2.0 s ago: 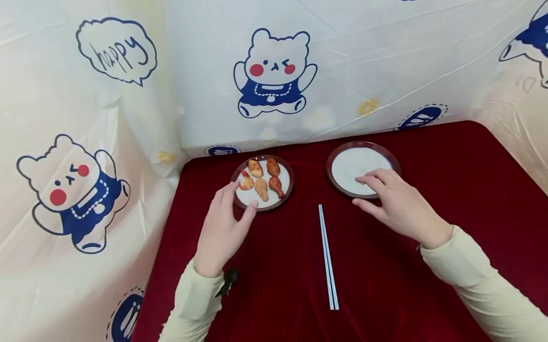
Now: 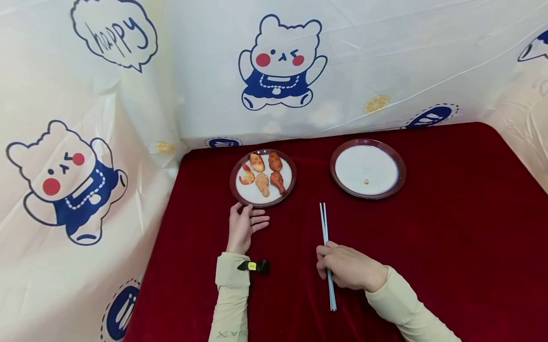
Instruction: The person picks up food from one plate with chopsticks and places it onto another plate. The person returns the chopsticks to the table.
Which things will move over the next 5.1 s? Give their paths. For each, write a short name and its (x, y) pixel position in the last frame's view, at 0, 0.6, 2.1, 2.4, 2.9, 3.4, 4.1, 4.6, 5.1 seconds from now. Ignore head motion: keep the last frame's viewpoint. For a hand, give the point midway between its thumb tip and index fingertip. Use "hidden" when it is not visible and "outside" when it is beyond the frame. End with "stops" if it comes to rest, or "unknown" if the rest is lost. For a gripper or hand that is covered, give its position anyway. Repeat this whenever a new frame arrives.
pair of light blue chopsticks: (327, 256) (320, 250) (342, 225) (342, 225) (343, 224) (337, 189) (315, 183) (305, 184) (303, 184)
right hand: (325, 276) (308, 270) (331, 222) (324, 227) (325, 223) (318, 183) (299, 176) (293, 177) (289, 177)

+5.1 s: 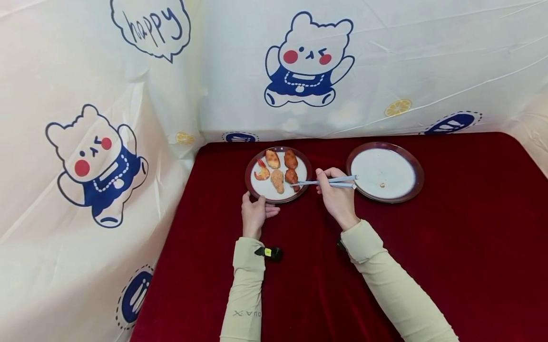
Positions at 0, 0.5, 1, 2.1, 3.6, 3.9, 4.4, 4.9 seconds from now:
pair of light blue chopsticks: (324, 182) (323, 184) (323, 186) (327, 190) (363, 183) (380, 180) (401, 179) (407, 179)
dark reddish-brown chicken drumstick: (292, 178) (292, 178) (291, 177) (295, 176) (324, 158) (341, 154) (362, 152) (370, 158)
right hand: (309, 175) (305, 177) (305, 180) (309, 186) (346, 174) (363, 170) (384, 167) (390, 169)

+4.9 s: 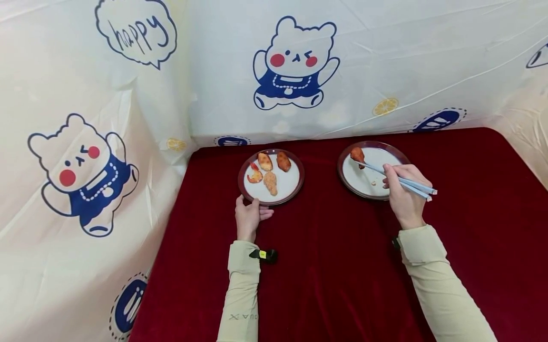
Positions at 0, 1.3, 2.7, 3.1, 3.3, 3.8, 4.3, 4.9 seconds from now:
pair of light blue chopsticks: (396, 177) (389, 166) (396, 166) (383, 163) (362, 170) (313, 183) (302, 183) (294, 184)
right hand: (378, 167) (375, 157) (381, 154) (366, 151) (344, 160) (296, 177) (286, 177) (278, 178)

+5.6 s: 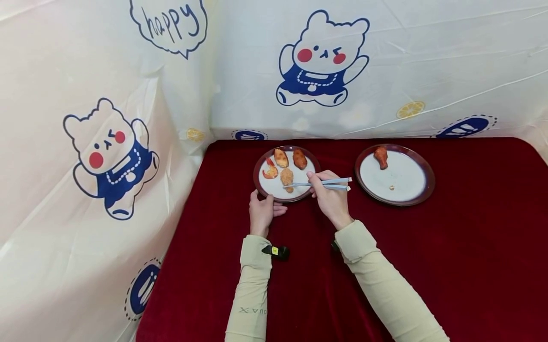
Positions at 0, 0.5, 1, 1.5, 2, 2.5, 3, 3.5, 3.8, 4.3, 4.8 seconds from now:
pair of light blue chopsticks: (317, 184) (328, 184) (330, 184) (333, 186) (336, 186) (337, 186) (339, 186) (345, 186) (355, 184) (374, 183) (399, 182)
pale golden breaded drumstick: (287, 179) (297, 178) (299, 177) (302, 176) (304, 175) (305, 175) (306, 173) (310, 171) (318, 166) (334, 161) (357, 157)
right hand: (300, 177) (311, 176) (313, 177) (316, 179) (318, 180) (319, 180) (322, 180) (327, 179) (337, 176) (356, 172) (383, 170)

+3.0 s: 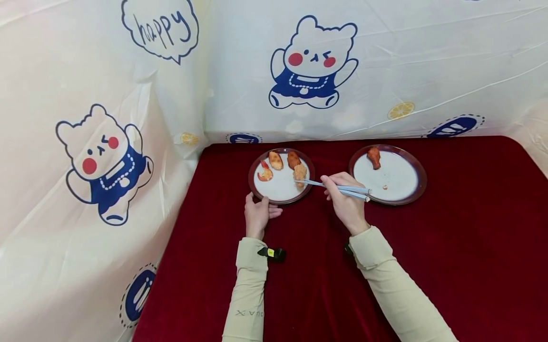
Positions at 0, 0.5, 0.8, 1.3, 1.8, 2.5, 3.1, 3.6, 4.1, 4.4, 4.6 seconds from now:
pair of light blue chopsticks: (331, 186) (337, 186) (347, 184) (365, 183) (390, 181) (426, 180) (438, 182) (445, 185) (444, 183) (441, 180) (439, 179)
pale golden breaded drumstick: (300, 175) (304, 172) (311, 168) (327, 162) (350, 158) (383, 152) (394, 154) (403, 160) stops
right hand: (315, 181) (320, 179) (329, 177) (348, 172) (374, 170) (410, 166) (422, 168) (430, 171) (428, 168) (426, 167) (423, 167)

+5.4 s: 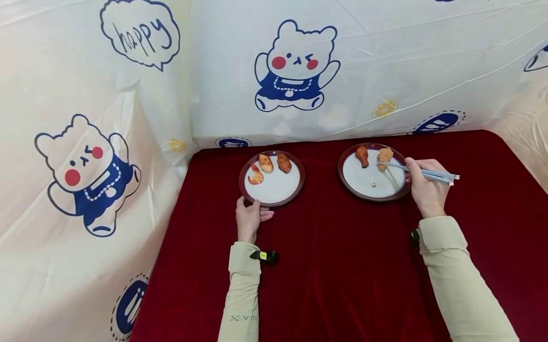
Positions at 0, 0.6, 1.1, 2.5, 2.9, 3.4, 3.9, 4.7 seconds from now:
pair of light blue chopsticks: (416, 171) (415, 170) (415, 169) (422, 169) (419, 167) (408, 167) (367, 168) (305, 172)
right hand: (401, 160) (399, 160) (402, 159) (407, 157) (404, 155) (390, 154) (350, 158) (286, 166)

